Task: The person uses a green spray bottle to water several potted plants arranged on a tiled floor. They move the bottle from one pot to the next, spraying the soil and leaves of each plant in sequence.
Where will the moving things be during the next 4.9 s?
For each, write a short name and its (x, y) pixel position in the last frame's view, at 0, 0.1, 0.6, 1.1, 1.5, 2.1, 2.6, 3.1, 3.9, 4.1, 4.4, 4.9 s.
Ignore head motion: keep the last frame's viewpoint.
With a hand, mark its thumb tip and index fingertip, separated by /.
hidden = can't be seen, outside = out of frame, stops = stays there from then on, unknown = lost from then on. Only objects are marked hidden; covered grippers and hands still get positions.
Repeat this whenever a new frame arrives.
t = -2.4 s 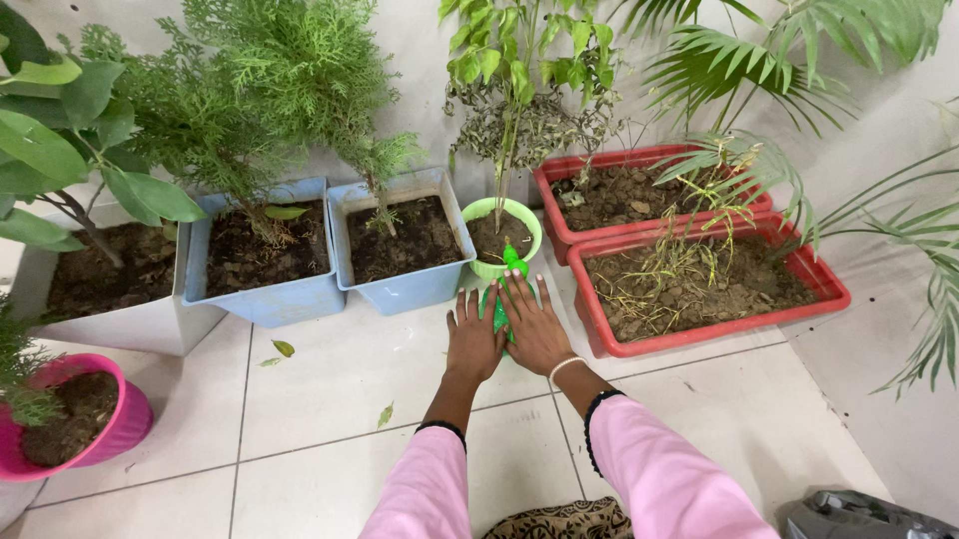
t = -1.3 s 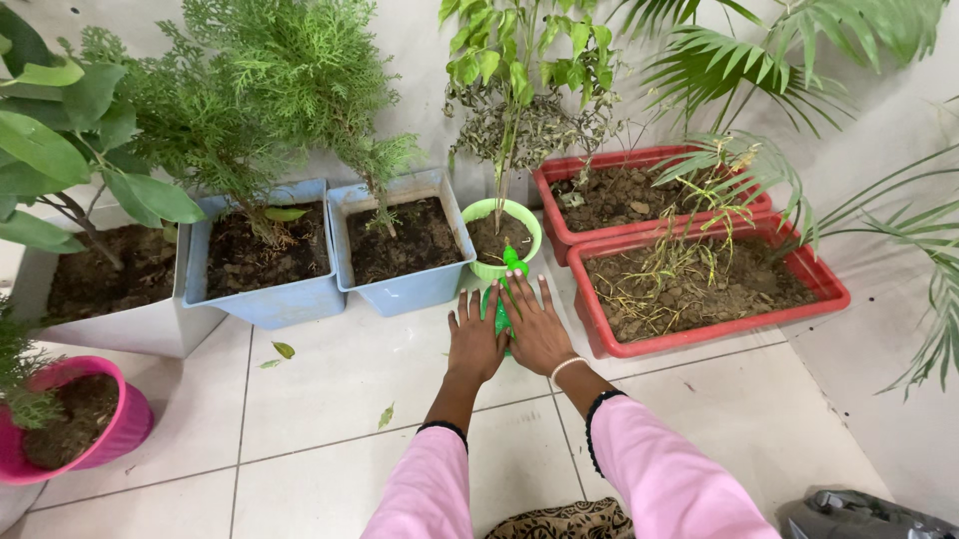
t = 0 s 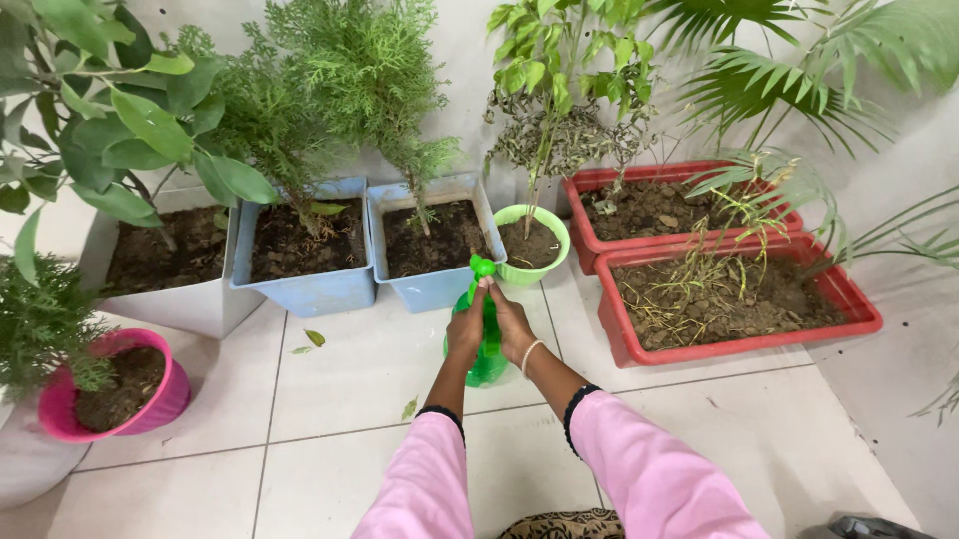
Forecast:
green pump spray bottle: (481, 326) (475, 326) (453, 321) (454, 328) (451, 323) stops
left hand: (481, 284)/(478, 317) (474, 282)/(469, 311) (467, 283)/(456, 307) (472, 288)/(459, 304) (468, 290)/(450, 301) (467, 289)/(458, 299) (468, 287)/(471, 297) stops
right hand: (492, 281)/(478, 297) (482, 283)/(469, 301) (454, 282)/(446, 297) (461, 279)/(450, 303) (452, 285)/(446, 300) (456, 284)/(447, 304) (460, 281)/(449, 297) (460, 285)/(453, 300) (448, 283)/(439, 296) (451, 284)/(446, 300) (446, 284)/(443, 295) (457, 278)/(449, 300)

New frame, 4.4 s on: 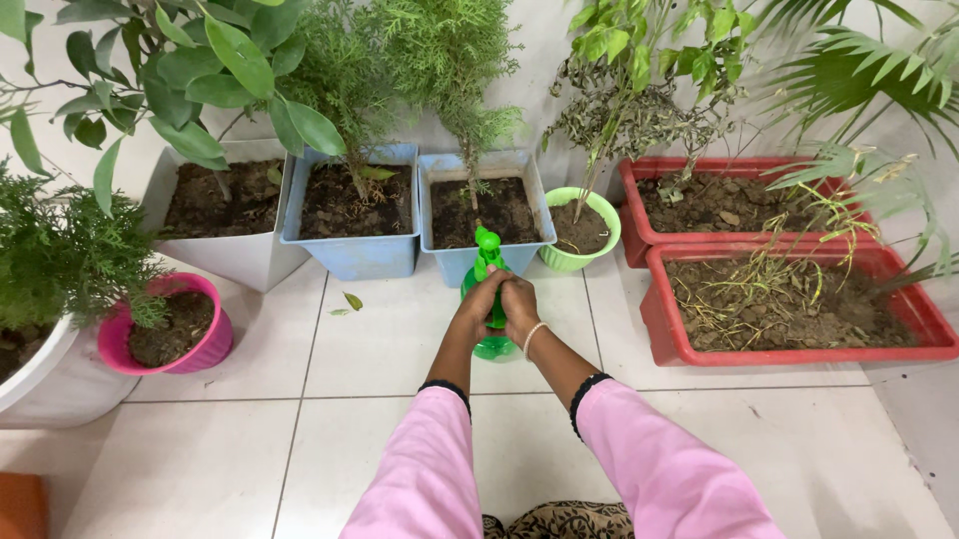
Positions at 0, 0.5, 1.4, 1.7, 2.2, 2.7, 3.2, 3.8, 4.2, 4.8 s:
left hand: (506, 271)/(509, 278) (511, 270)/(513, 280) (509, 271)/(510, 279) (511, 273)/(513, 281) (513, 274)/(499, 289) (512, 276)/(505, 291) (492, 281)/(495, 259) (490, 293)/(494, 262) (505, 235)/(503, 213) (499, 263)/(496, 243)
right hand: (492, 262)/(486, 274) (503, 258)/(491, 279) (497, 267)/(491, 275) (501, 262)/(492, 279) (500, 267)/(491, 277) (497, 271)/(488, 280) (480, 308)/(474, 306) (479, 307)/(480, 301) stops

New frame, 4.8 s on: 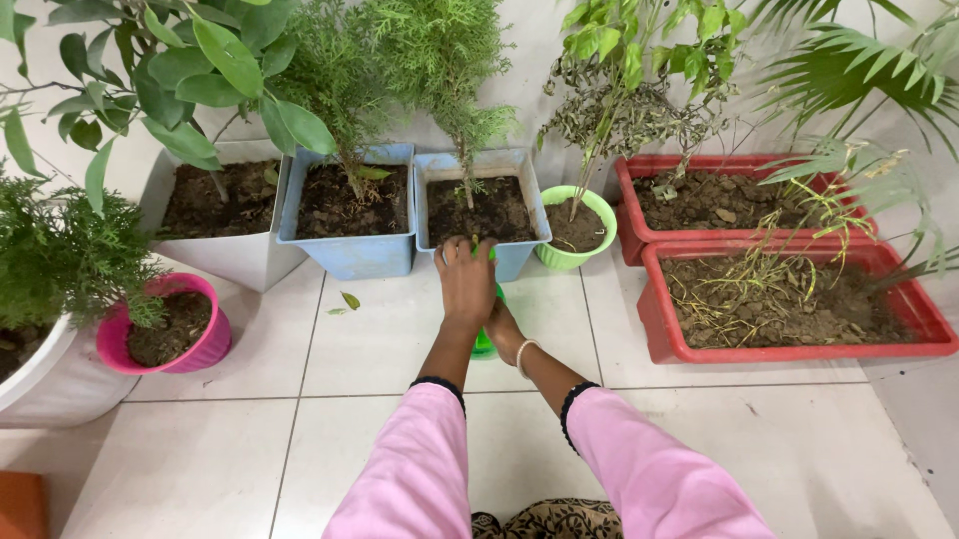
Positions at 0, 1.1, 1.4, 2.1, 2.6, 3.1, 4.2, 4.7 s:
left hand: (495, 262)/(491, 241) (494, 244)/(491, 224) (483, 286)/(487, 265) (484, 287)/(487, 254) (493, 275)/(473, 297) (489, 259)/(486, 282) (504, 266)/(504, 276) (503, 265)/(506, 273)
right hand: (476, 302)/(476, 299) (474, 301)/(479, 293) (477, 303)/(477, 304) (473, 304)/(475, 294) (483, 275)/(473, 293) (488, 256)/(475, 274) stops

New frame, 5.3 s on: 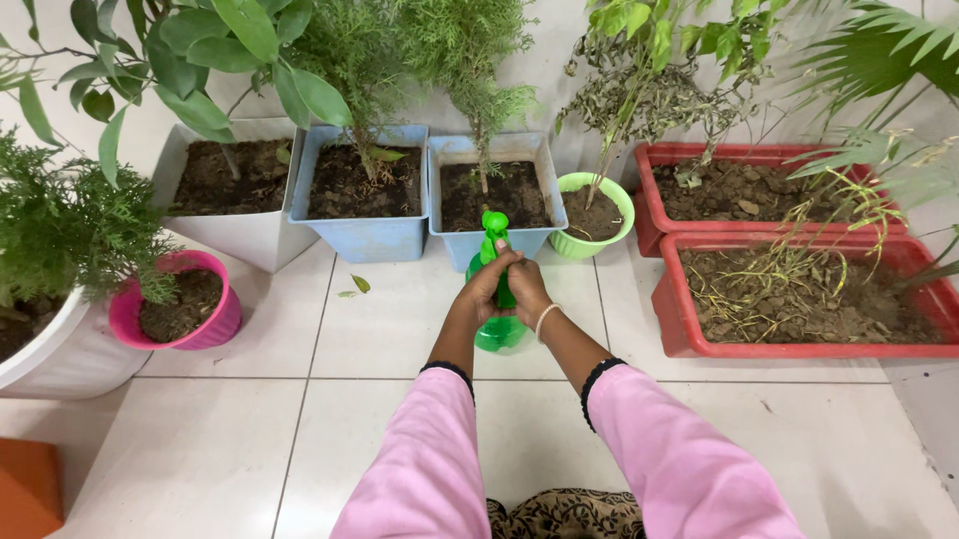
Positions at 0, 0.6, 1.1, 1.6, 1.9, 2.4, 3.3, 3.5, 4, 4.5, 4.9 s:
left hand: (517, 252)/(521, 262) (519, 252)/(522, 259) (518, 249)/(522, 256) (516, 241)/(501, 254) (513, 241)/(495, 255) (508, 242)/(497, 256) (509, 241)/(498, 258) (507, 239)/(497, 253) (506, 240)/(493, 254) (517, 243)/(505, 256) (525, 243)/(514, 257)

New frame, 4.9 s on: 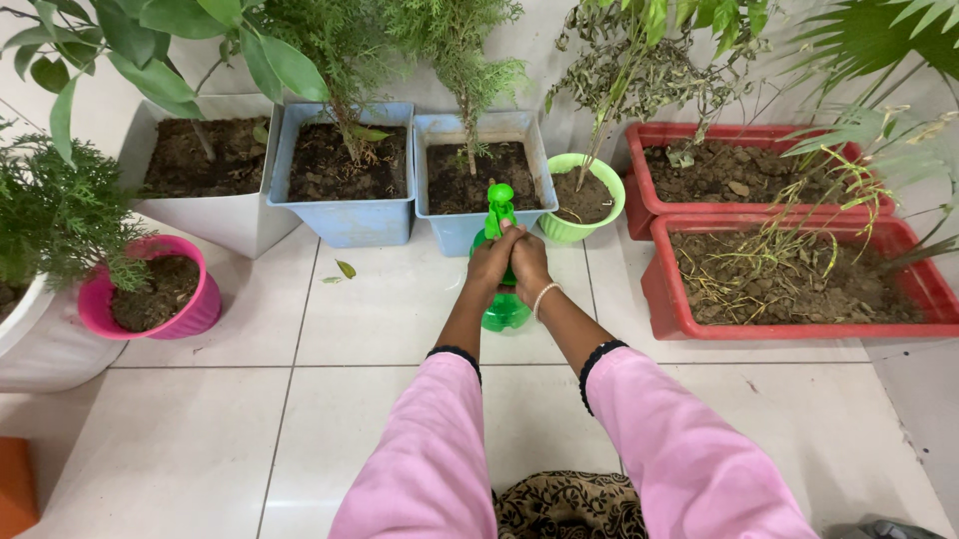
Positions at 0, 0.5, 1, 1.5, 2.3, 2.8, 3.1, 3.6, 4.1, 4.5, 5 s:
green pump spray bottle: (501, 262) (498, 266) (495, 265) (485, 264) (492, 280) (492, 282) (496, 283) (498, 282) (495, 283) (487, 269) (489, 273)
left hand: (521, 227)/(509, 242) (518, 228)/(503, 243) (512, 229)/(501, 243) (503, 231)/(500, 241) (496, 245)/(475, 209) (511, 194)/(499, 168) (513, 225)/(510, 205) (513, 184)/(508, 161) (511, 249)/(486, 214) (502, 226)/(485, 261) (506, 224)/(504, 239)
right hand: (506, 217)/(495, 235) (502, 218)/(491, 237) (497, 219)/(489, 239) (489, 221)/(480, 241) (494, 256)/(483, 263) (497, 269)/(485, 273) (501, 268)/(485, 272) (500, 269)/(486, 273) (507, 255)/(493, 264) (507, 230)/(492, 244) (503, 220)/(488, 244)

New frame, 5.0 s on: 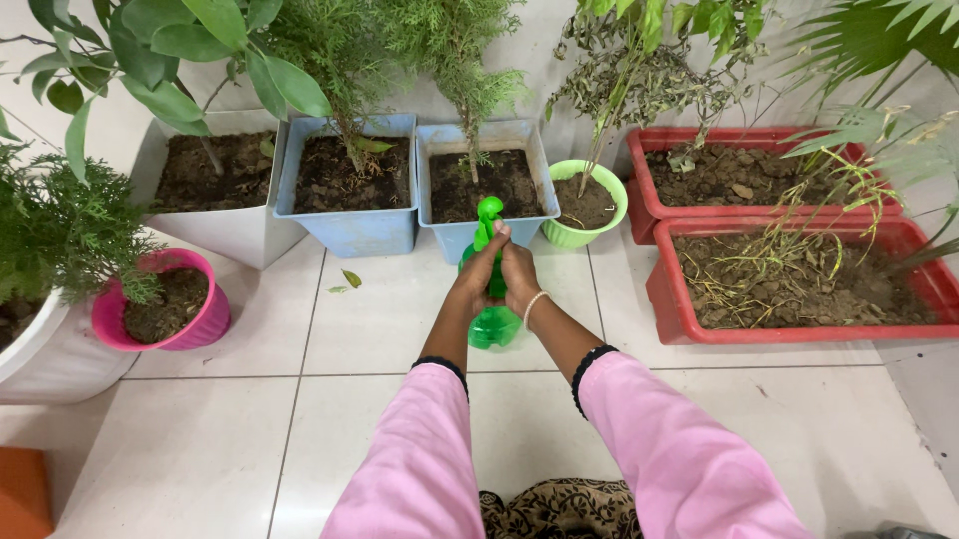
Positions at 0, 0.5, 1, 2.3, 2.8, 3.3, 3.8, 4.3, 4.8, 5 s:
green pump spray bottle: (489, 279) (494, 272) (496, 268) (490, 266) (502, 263) (502, 265) (493, 266) stops

